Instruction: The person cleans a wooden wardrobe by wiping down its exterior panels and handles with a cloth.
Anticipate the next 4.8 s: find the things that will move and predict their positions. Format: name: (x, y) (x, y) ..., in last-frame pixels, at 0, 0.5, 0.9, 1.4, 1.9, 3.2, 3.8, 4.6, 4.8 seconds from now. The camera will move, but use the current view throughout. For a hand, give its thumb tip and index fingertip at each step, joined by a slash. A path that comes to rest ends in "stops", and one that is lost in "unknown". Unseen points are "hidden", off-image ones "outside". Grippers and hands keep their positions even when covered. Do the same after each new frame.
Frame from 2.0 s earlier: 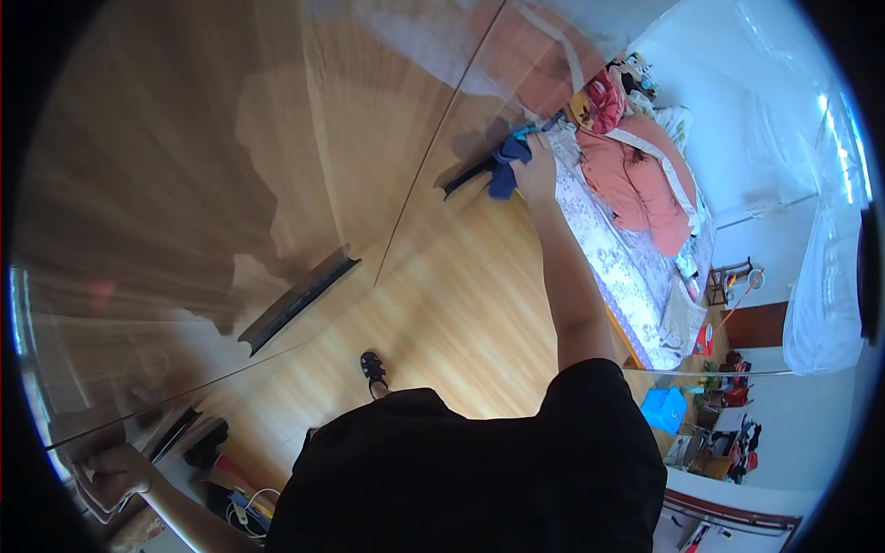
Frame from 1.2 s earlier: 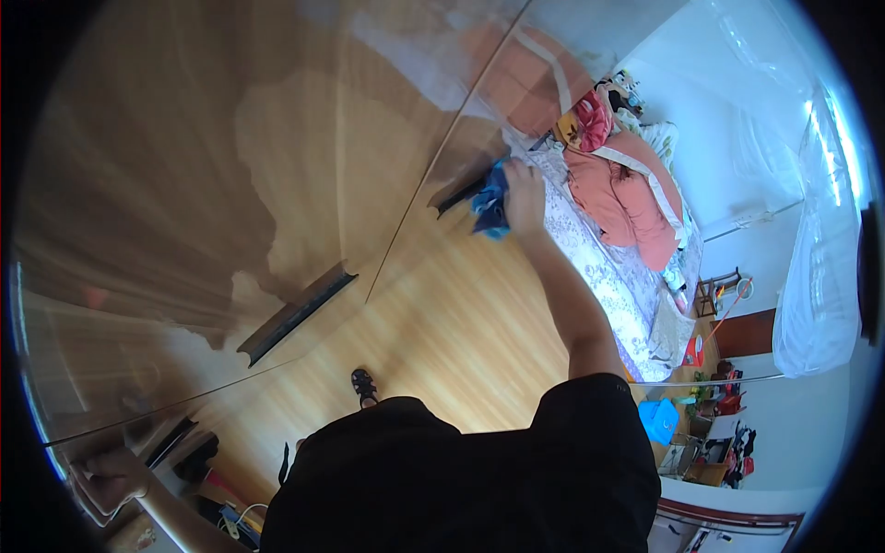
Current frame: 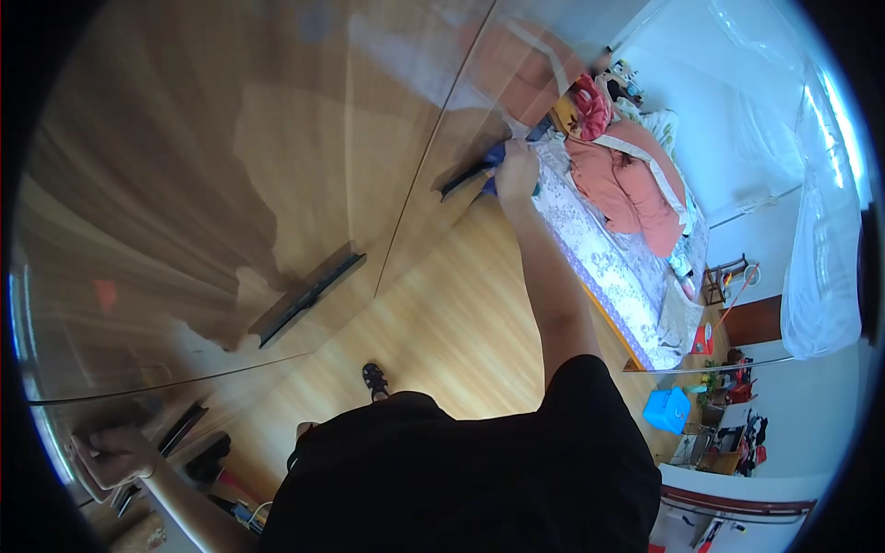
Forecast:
blue and teal cleaning cloth: (496, 167) (441, 244) (395, 257) (327, 326) (344, 294) (252, 434) (322, 428) (320, 330) (292, 335)
left hand: (80, 435)/(69, 427) (85, 432)/(72, 436) (88, 433)/(75, 433) (87, 428)/(83, 427) (98, 443)/(104, 438) (174, 467)/(167, 472) (224, 432)/(224, 421) (83, 478)/(83, 478) (83, 477)/(85, 479)
right hand: (507, 156)/(504, 145) (472, 204)/(477, 191) (406, 236)/(404, 221) (331, 302)/(323, 288) (358, 274)/(351, 255) (261, 397)/(240, 387) (340, 392)/(321, 378) (326, 306)/(315, 293) (302, 340)/(288, 323)

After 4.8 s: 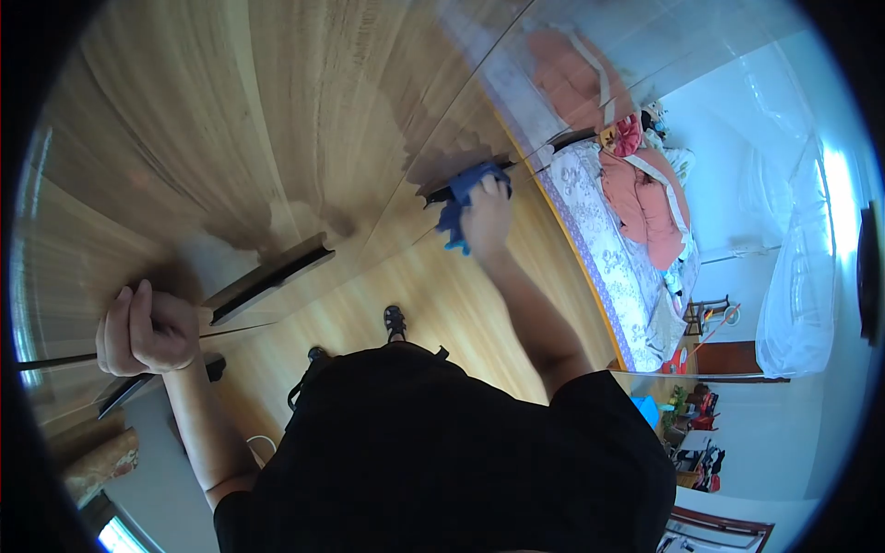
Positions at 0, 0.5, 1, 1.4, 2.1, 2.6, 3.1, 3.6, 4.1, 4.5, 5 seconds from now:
blue and teal cleaning cloth: (467, 198) (386, 251) (462, 207) (433, 222) (466, 241) (592, 155) (609, 146) (602, 134) (628, 125) (645, 111) (662, 89)
left hand: (128, 285)/(141, 283) (136, 288)/(146, 284) (91, 345)/(81, 354) (99, 316)/(80, 322) (337, 160)/(335, 158) (460, 69)/(475, 47) (464, 70)/(461, 49) (480, 53)/(466, 40) (448, 65)/(433, 48) (457, 68)/(451, 49) (491, 75)/(493, 47)
right hand: (474, 204)/(471, 186) (351, 294)/(348, 282) (473, 197)/(479, 194) (453, 198)/(455, 201) (509, 209)/(499, 211) (600, 135)/(599, 139) (599, 129)/(600, 135) (617, 117)/(620, 120) (612, 108)/(631, 107) (663, 96)/(666, 95) (664, 94)/(666, 79)

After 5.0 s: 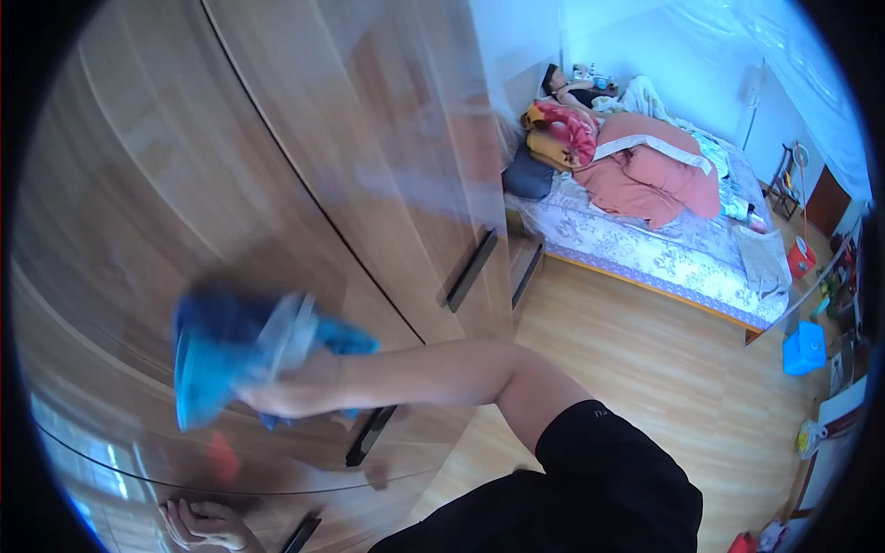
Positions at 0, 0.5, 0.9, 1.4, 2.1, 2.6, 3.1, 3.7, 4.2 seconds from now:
blue and teal cleaning cloth: (256, 353) (467, 100) (468, 249) (421, 453) (290, 460) hidden (242, 305) hidden outside
left hand: (185, 506)/(174, 501) (185, 501)/(176, 497) (183, 515)/(172, 506) (426, 518)/(323, 472) (317, 451)/(302, 447) unknown
right hand: (243, 381)/(227, 366) (466, 58)/(484, 42) (479, 208)/(473, 203) (396, 404)/(363, 398) (433, 421)/(419, 413) (535, 215)/(526, 205) (487, 217)/(487, 199) (471, 215)/(481, 200) (482, 223)/(482, 203)

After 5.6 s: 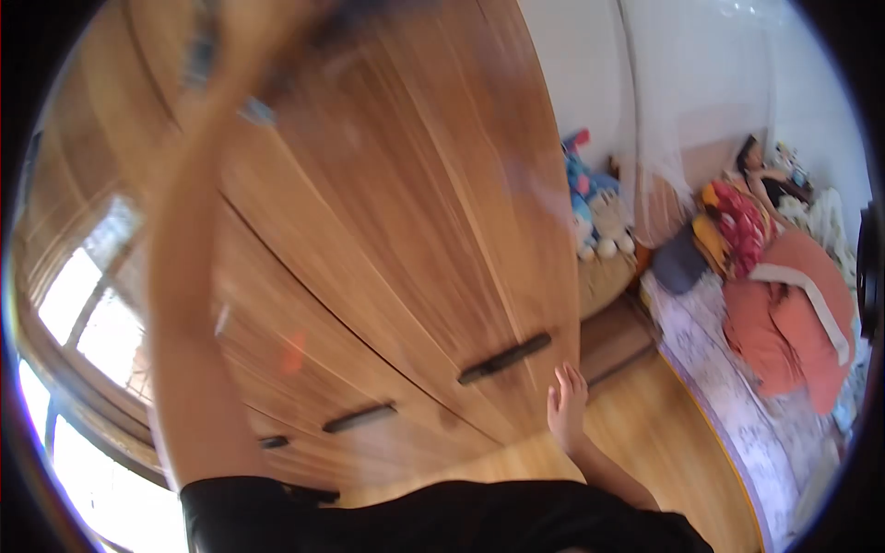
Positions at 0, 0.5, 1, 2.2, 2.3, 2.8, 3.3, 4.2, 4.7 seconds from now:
blue and teal cleaning cloth: (283, 35) (336, 132) (435, 293) (499, 355) (488, 362) (346, 422) (365, 420) (284, 396) (301, 435)
left hand: (329, 14)/(319, 0) (470, 106)/(468, 79) (454, 312)/(458, 303) (528, 363)/(540, 350) (513, 370)/(521, 356) (354, 423)/(344, 411) (375, 416)/(369, 408) (305, 386)/(292, 378) (304, 425)/(289, 424)
right hand: (554, 391)/(561, 370) (589, 413)/(592, 400) (643, 454)/(643, 445) (616, 460)/(612, 452) (619, 459)/(615, 451) (582, 456)/(579, 449) (524, 450)/(519, 447) (512, 455)/(506, 450) (480, 453)/(476, 450)

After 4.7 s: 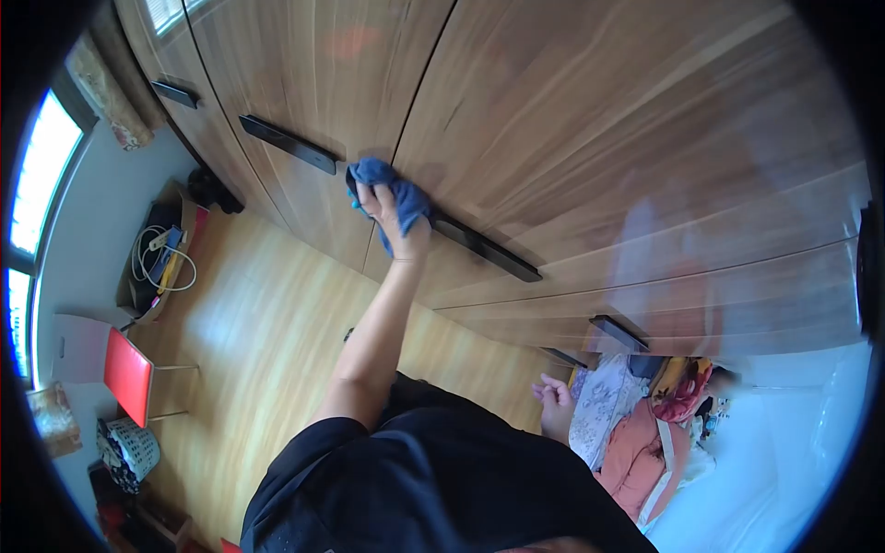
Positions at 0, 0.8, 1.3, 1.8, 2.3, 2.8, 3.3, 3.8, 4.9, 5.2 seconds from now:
blue and teal cleaning cloth: (389, 198) (357, 200) (243, 146) (279, 169) (330, 204) (245, 161) (320, 204) (323, 200) (275, 180) (274, 183)
left hand: (407, 187)/(388, 166) (362, 190)/(341, 175) (248, 139)/(240, 132) (288, 158)/(275, 147) (334, 180)/(318, 176) (242, 153)/(240, 148) (295, 185)/(296, 194) (324, 185)/(305, 175) (262, 161)/(254, 166) (272, 166)/(255, 169)
right hand: (548, 387)/(543, 379) (518, 357)/(511, 350) (505, 354)/(498, 348) (479, 330)/(473, 325) (480, 334)/(474, 329) (470, 340)/(466, 336) (455, 324)/(451, 320) (456, 328)/(451, 324) (434, 302)/(427, 300) (430, 302)/(423, 299)

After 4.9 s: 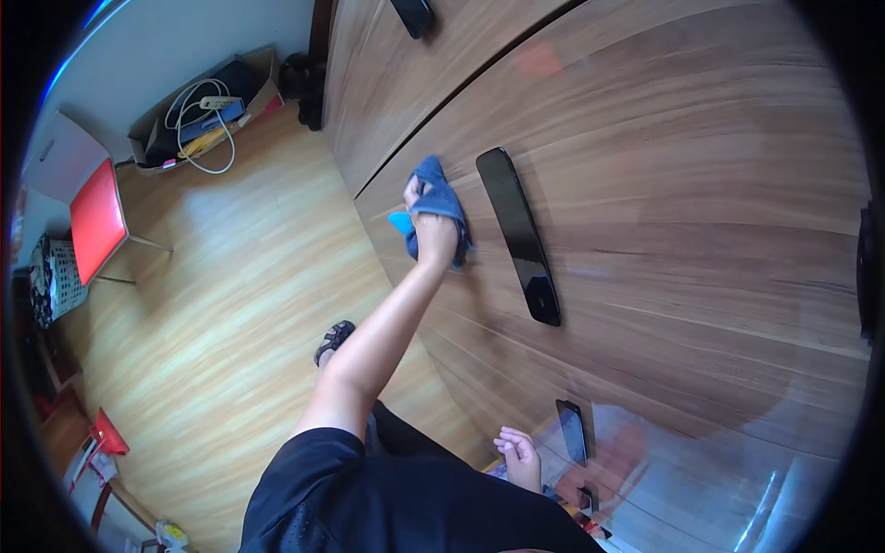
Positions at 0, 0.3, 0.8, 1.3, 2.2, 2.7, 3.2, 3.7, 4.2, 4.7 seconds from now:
blue and teal cleaning cloth: (433, 210) (428, 212) (423, 203) (410, 191) (459, 187) (358, 314) (271, 487) (274, 528) outside outside
left hand: (435, 177)/(415, 165) (440, 190)/(414, 171) (428, 184)/(416, 171) (424, 174)/(419, 171) (455, 178)/(457, 159) (352, 306)/(351, 298) (265, 483)/(257, 473) outside outside outside
right hand: (508, 441)/(502, 435) (507, 441)/(502, 434) (506, 441)/(501, 433) (505, 442)/(500, 434) (497, 448)/(493, 440) (530, 478)/(525, 476) outside unknown

